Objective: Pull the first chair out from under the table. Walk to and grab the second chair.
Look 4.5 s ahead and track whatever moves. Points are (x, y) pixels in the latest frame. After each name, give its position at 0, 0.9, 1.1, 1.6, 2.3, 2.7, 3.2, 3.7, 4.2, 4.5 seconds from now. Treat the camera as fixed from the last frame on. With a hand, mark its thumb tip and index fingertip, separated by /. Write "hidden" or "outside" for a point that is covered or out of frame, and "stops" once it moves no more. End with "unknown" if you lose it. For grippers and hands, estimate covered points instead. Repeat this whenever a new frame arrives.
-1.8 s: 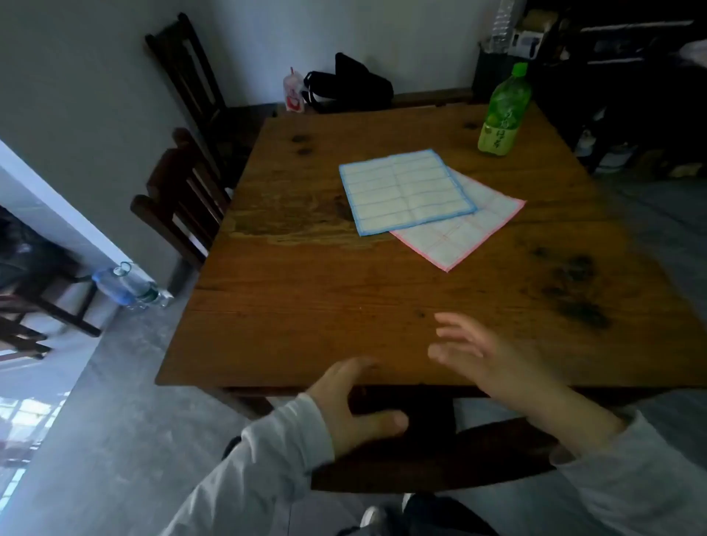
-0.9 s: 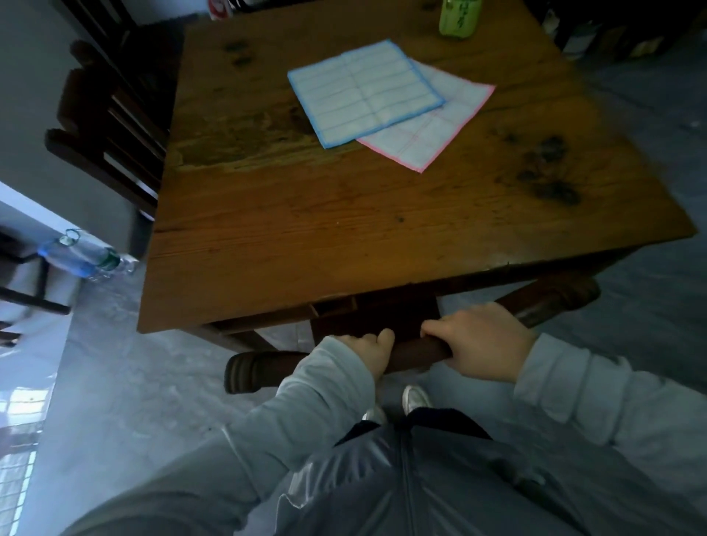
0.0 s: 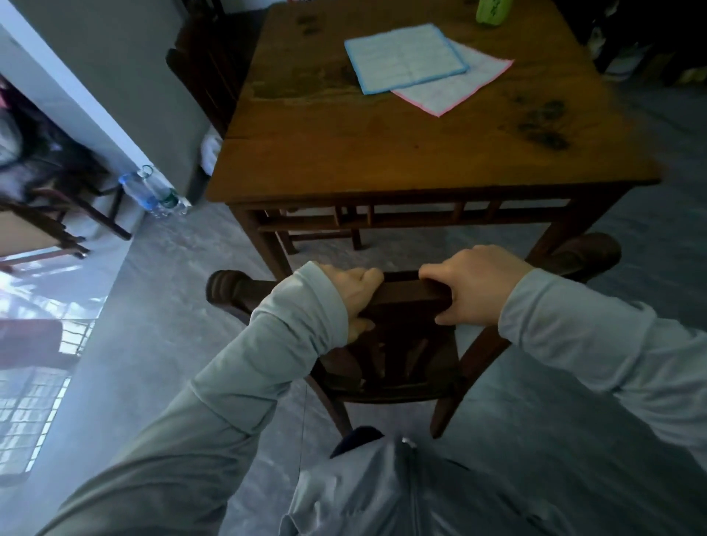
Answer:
dark wooden chair with wide curved top rail: (398, 343) (408, 480) (408, 490) (405, 486) (401, 463) stops
left hand: (377, 318)/(376, 276) outside outside outside outside outside outside outside outside (50, 11)/(42, 16)
right hand: (426, 316)/(414, 290) outside outside outside outside outside outside outside outside (58, 47)/(61, 40)

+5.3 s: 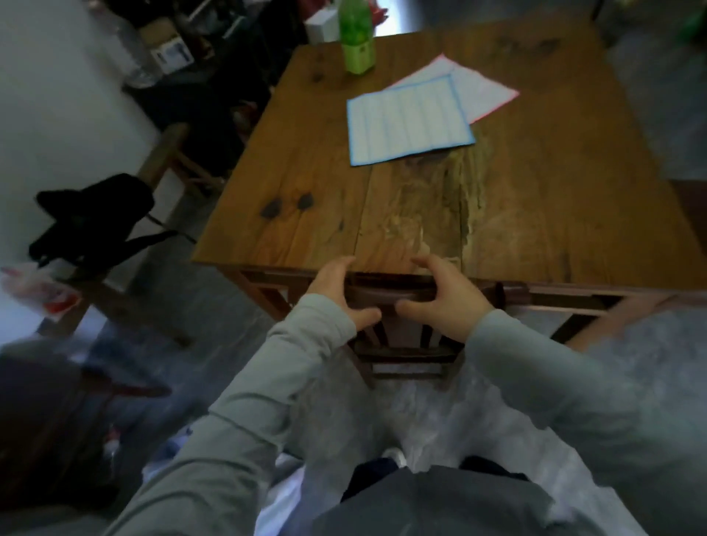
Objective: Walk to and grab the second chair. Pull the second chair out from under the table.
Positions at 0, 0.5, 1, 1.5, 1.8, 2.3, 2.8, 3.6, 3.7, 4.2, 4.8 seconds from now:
reddish wooden chair with slatted back: (400, 326) (408, 325) (402, 339) (433, 391) (487, 427) outside outside outside outside outside outside
left hand: (377, 312)/(355, 254) (371, 317)/(388, 274) (365, 317)/(364, 284) (432, 405)/(401, 350) (534, 487)/(475, 436) outside outside outside outside outside outside
right hand: (394, 306)/(408, 257) (423, 319)/(407, 275) (413, 316)/(408, 281) (493, 382)/(457, 330) (583, 432)/(514, 377) outside outside outside outside outside outside

